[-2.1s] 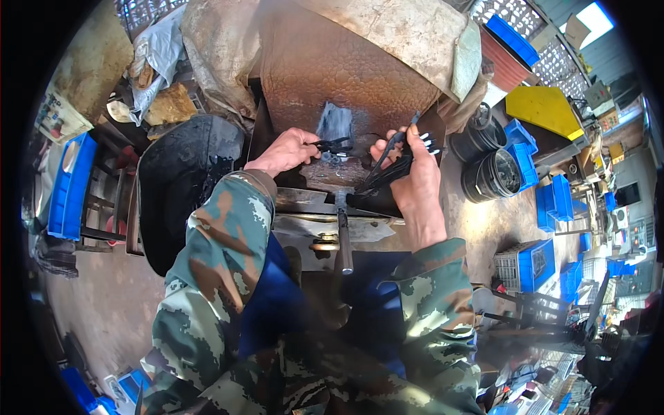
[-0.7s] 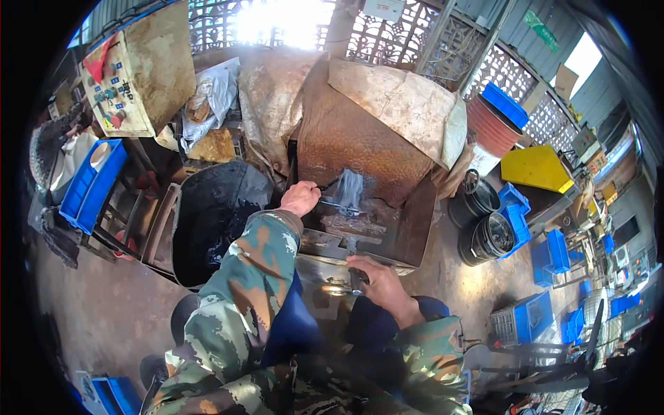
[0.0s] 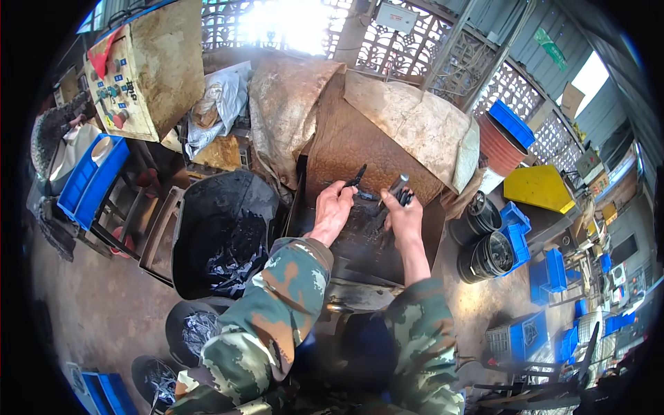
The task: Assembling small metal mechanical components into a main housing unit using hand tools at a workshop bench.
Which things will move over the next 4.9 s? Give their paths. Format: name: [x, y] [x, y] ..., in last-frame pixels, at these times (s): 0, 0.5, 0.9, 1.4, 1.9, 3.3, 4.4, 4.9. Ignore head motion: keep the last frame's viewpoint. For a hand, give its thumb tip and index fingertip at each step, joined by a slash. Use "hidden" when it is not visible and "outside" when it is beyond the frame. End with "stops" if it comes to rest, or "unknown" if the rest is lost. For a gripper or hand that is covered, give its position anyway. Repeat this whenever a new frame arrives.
hinged metal clamp with lever handle: [382, 211] [384, 189] stops
thick bundle of dark metal blades: [394, 205] [397, 190] [395, 212] [412, 225] [411, 229] [466, 335] outside outside
slim dark metal blade: [354, 181] [353, 177] [361, 182] [377, 195] [379, 193] [457, 276] hidden hidden
left hand: [349, 189]/[350, 193] [354, 186]/[359, 191] [362, 191]/[371, 196] [378, 196]/[390, 201] [377, 195]/[392, 201] [461, 291]/[466, 289] [398, 220]/[400, 221] [381, 213]/[385, 217]
right hand: [383, 193]/[387, 196] [384, 171]/[389, 175] [416, 185]/[410, 189] [437, 204]/[437, 203] [423, 207]/[428, 201] [462, 346]/[451, 347] outside outside

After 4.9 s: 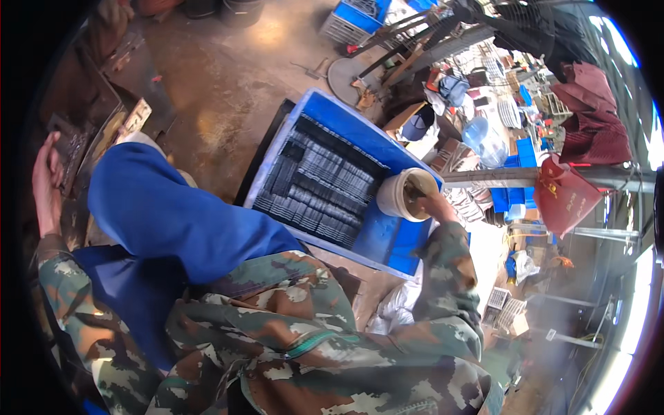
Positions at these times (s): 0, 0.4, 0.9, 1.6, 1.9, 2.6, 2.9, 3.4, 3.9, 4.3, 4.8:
thick bundle of dark metal blades: [414, 194] [437, 204] [327, 172] [313, 198] [316, 192] [314, 190] [314, 184] hidden hidden hidden hidden
right hand: [419, 200]/[423, 201] [435, 218]/[438, 216] [329, 180]/[323, 189] [309, 183]/[312, 191] [319, 176]/[319, 181] [316, 175]/[319, 180] [321, 169]/[319, 170] [161, 55]/[164, 51] unknown

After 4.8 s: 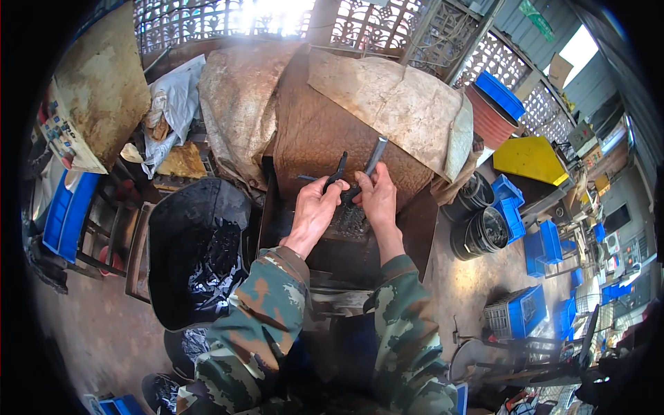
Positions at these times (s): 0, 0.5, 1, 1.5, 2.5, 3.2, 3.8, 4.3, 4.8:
hinged metal clamp with lever handle: [364, 182] [366, 181] [350, 264] [343, 280] stops
slim dark metal blade: [308, 177] [308, 177] [308, 177] [308, 177] [376, 226] [388, 235] [404, 229] [396, 218] [388, 207]
slim dark metal blade: [337, 173] [334, 173] [332, 183] [328, 225] [369, 221] [336, 229] [336, 238] [332, 231] [310, 181]
left hand: [339, 183]/[346, 188] [337, 182]/[343, 186] [331, 191]/[333, 195] [319, 226]/[317, 222] [368, 228]/[371, 232] [319, 228]/[327, 226] [323, 228]/[323, 224] [312, 220]/[310, 216] [314, 208]/[309, 204]
right hand: [358, 175]/[366, 172] [360, 174]/[367, 171] [353, 273]/[348, 260] [369, 279]/[359, 267] [389, 224]/[386, 213] [402, 229]/[396, 221] [398, 236]/[398, 225] [353, 295]/[347, 287] [358, 304]/[344, 290]

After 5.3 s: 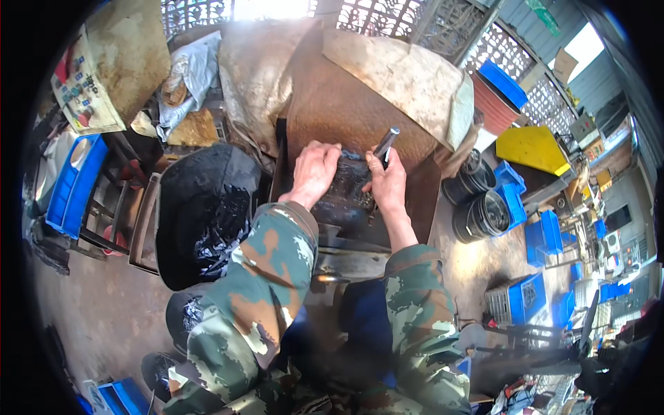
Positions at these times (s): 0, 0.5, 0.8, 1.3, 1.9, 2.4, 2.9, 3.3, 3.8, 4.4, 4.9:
hinged metal clamp with lever handle: [372, 174] [371, 149] [365, 148] [374, 147] [373, 149] [376, 151] [373, 149] stops
slim dark metal blade: [386, 158] [385, 137] [378, 134] [392, 132] [398, 131] [399, 132] [397, 133] [395, 131] [399, 131] [380, 137] [383, 137]
small bunch of dark metal blades: hidden hidden hidden hidden hidden hidden [196, 215] [228, 233] [215, 216] [208, 218] [227, 238]
left hand: [336, 148]/[336, 150] [334, 145]/[335, 152] [289, 127]/[301, 133] [203, 218]/[204, 216] [211, 226]/[200, 220] [208, 230]/[200, 224] [197, 222]/[189, 222] [222, 246]/[224, 238] [213, 220]/[211, 218] [205, 223]/[197, 219] [228, 253]/[227, 242]
right hand: [368, 154]/[372, 151] [369, 133]/[374, 137] [362, 132]/[367, 132] [369, 129]/[375, 125] [373, 128]/[380, 123] [375, 130]/[382, 124] [372, 129]/[377, 127] [371, 129]/[377, 125] [374, 128]/[378, 125] [365, 133]/[369, 130] [370, 134]/[374, 132]

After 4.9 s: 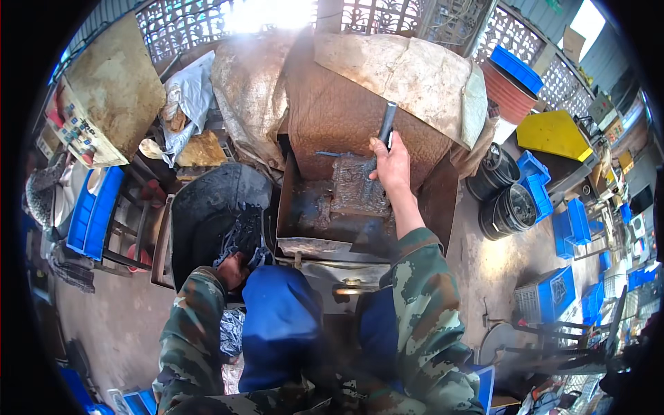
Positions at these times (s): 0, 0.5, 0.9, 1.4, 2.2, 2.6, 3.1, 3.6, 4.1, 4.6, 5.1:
hinged metal clamp with lever handle: [378, 153] [376, 154] [375, 154] [373, 153] [374, 152] [373, 154] [376, 177] [362, 251] [363, 257] stops
slim dark metal blade: [390, 141] [387, 141] [387, 140] [385, 140] [386, 138] [387, 140] [393, 158] [392, 186] [391, 216] [395, 200] [405, 211]
slim dark metal blade: [330, 154] [330, 154] [330, 154] [330, 154] [330, 154] [330, 154] [330, 154] [330, 154] [330, 154] [383, 181] [390, 197]
small bunch of dark metal blades: [244, 255] [237, 255] [232, 250] [256, 256] [315, 150] [353, 139] [326, 133] [345, 171] [339, 186] [364, 175] [344, 184]
left hand: [246, 270]/[244, 259] [238, 266]/[235, 257] [227, 261]/[231, 258] [258, 275]/[254, 261] [310, 160]/[316, 165] [354, 149]/[360, 154] [334, 146]/[336, 142] [343, 179]/[338, 180] [329, 194]/[329, 193] [367, 188]/[371, 193] [335, 193]/[338, 200]
right hand: [373, 142]/[378, 138] [370, 140]/[375, 139] [369, 140]/[373, 139] [368, 139]/[372, 138] [369, 138]/[376, 134] [370, 139]/[376, 139] [371, 159]/[375, 155] [373, 272]/[361, 257] [378, 223]/[374, 218] [382, 181]/[379, 175] [397, 186]/[391, 183]

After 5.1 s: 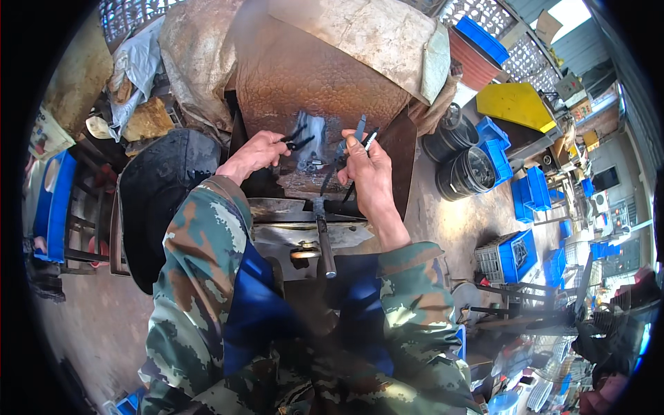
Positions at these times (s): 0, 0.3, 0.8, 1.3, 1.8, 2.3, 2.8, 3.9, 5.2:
hinged metal clamp with lever handle: [320, 215] [320, 215] [320, 215] [320, 215] [314, 220] [326, 167] [330, 107] [328, 102] [325, 103]
slim dark metal blade: [360, 164] [360, 162] [377, 174] [371, 176] [360, 171] [350, 167] [347, 90] [340, 90] [338, 89]
slim dark metal blade: [343, 151] [339, 150] [361, 153] [366, 172] hidden hidden hidden hidden hidden
small bunch of dark metal blades: [294, 140] [298, 157] [306, 152] [285, 137] [283, 138] [289, 107] [286, 113] stops
left hand: [285, 150]/[287, 157] [286, 163]/[294, 161] [298, 154]/[299, 155] [274, 143]/[274, 147] [273, 147]/[275, 147] [286, 115]/[286, 114] [281, 122]/[279, 118] [281, 120]/[279, 120] [278, 119]/[276, 123]
right hand: [350, 137]/[344, 135] [353, 136]/[341, 135] [383, 138]/[367, 138] [352, 171]/[348, 174] [333, 248]/[311, 234] [325, 167]/[327, 154] [325, 91]/[330, 90] [321, 89]/[330, 86] [320, 89]/[329, 83]

